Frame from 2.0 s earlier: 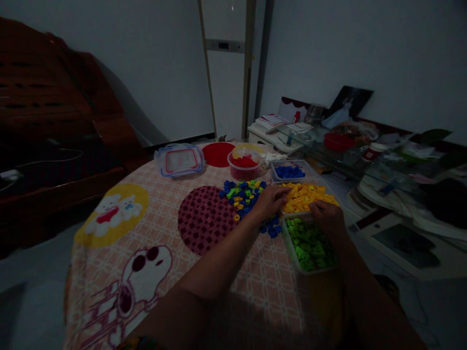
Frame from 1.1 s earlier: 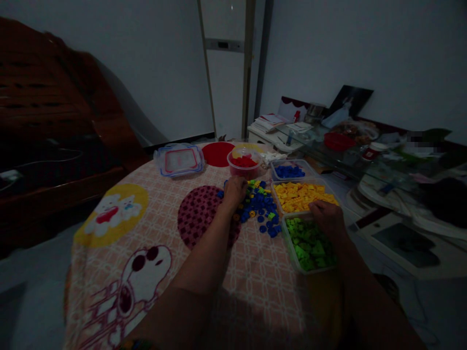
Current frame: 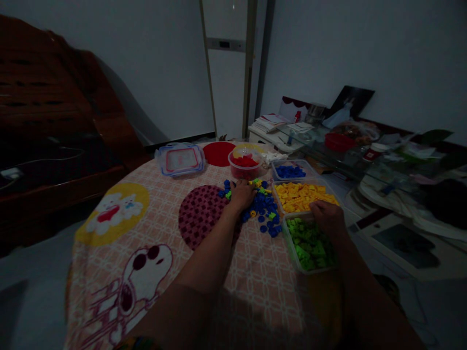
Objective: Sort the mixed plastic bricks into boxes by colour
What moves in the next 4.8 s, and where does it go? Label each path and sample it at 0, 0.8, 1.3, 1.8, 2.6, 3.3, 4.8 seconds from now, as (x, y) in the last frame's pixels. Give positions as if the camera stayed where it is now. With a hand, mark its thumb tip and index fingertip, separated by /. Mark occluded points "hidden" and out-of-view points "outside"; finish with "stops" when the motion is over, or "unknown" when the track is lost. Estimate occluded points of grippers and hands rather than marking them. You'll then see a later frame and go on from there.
left hand: (255, 191)/(255, 188) (276, 193)/(281, 185) (271, 192)/(271, 180) (250, 185)/(250, 186) (255, 185)/(257, 181) (260, 189)/(261, 184) (271, 188)/(276, 182)

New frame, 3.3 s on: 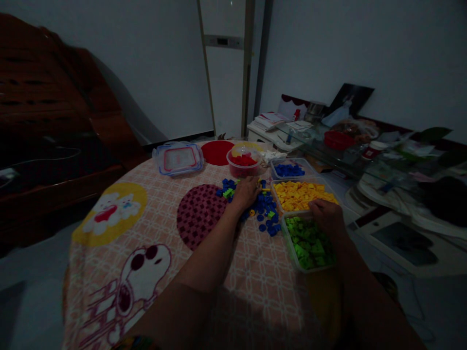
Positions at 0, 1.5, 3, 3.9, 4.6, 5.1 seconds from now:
left hand: (259, 188)/(259, 183) (270, 187)/(275, 181) (274, 193)/(279, 189) stops
right hand: (310, 203)/(310, 211) (310, 203)/(309, 210) (311, 203)/(308, 209) (288, 199)/(283, 197) (311, 191)/(306, 186) (297, 198)/(291, 196)

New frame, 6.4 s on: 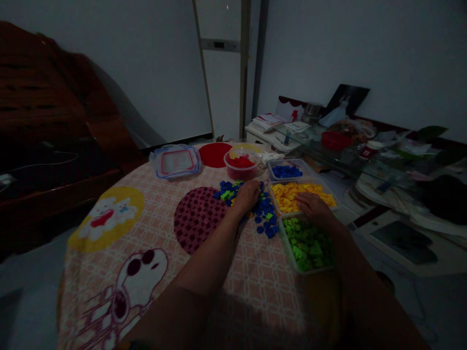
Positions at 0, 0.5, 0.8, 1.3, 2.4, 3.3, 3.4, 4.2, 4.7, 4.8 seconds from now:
left hand: (258, 190)/(262, 187) (263, 192)/(260, 193) (262, 191)/(257, 194) (261, 186)/(263, 185) (263, 190)/(260, 188) (263, 189)/(260, 189) (263, 190)/(260, 189) (283, 201)/(287, 194) (257, 188)/(260, 186) (247, 187)/(249, 187)

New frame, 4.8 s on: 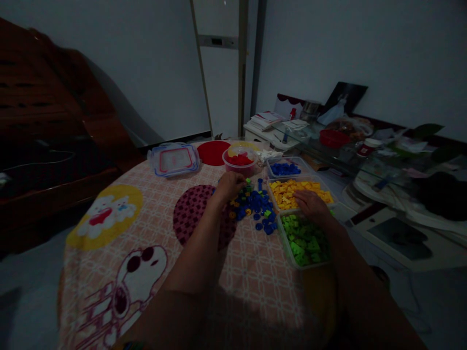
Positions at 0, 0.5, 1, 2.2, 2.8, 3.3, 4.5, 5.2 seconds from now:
left hand: (245, 185)/(247, 185) (245, 195)/(246, 192) (248, 192)/(249, 190) (228, 194)/(229, 196) (232, 196)/(235, 195) (273, 197)/(278, 193) (235, 208)/(235, 206) (237, 202)/(240, 201)

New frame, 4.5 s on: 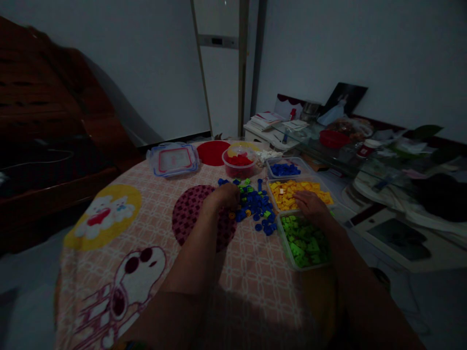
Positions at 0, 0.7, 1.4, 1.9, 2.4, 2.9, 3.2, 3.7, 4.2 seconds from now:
left hand: (235, 209)/(235, 207) (237, 203)/(240, 202) (274, 192)/(278, 185) (235, 198)/(236, 198) (234, 207)/(235, 207) (249, 197)/(252, 194) (270, 194)/(276, 185) (240, 190)/(241, 191) (248, 217)/(253, 210)

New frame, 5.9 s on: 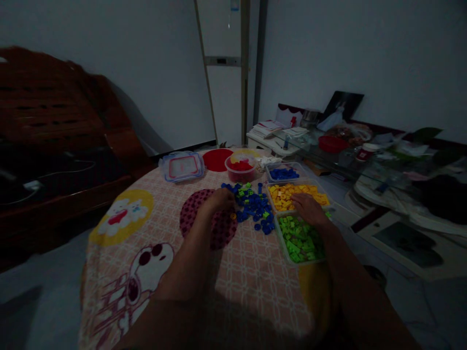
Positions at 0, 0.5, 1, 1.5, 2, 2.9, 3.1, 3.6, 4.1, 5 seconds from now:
green brick: (266, 215) (266, 215) (266, 215) (266, 215) (266, 215) (266, 215) (266, 215) (267, 215) (278, 206) hidden
left hand: (232, 204)/(233, 207) (235, 217)/(235, 216) (269, 196)/(272, 191) (221, 192)/(222, 186) (222, 198)/(226, 194) (261, 202)/(266, 199) (254, 208)/(258, 206) (264, 218)/(270, 212) (277, 212)/(278, 207) (259, 205)/(264, 197)

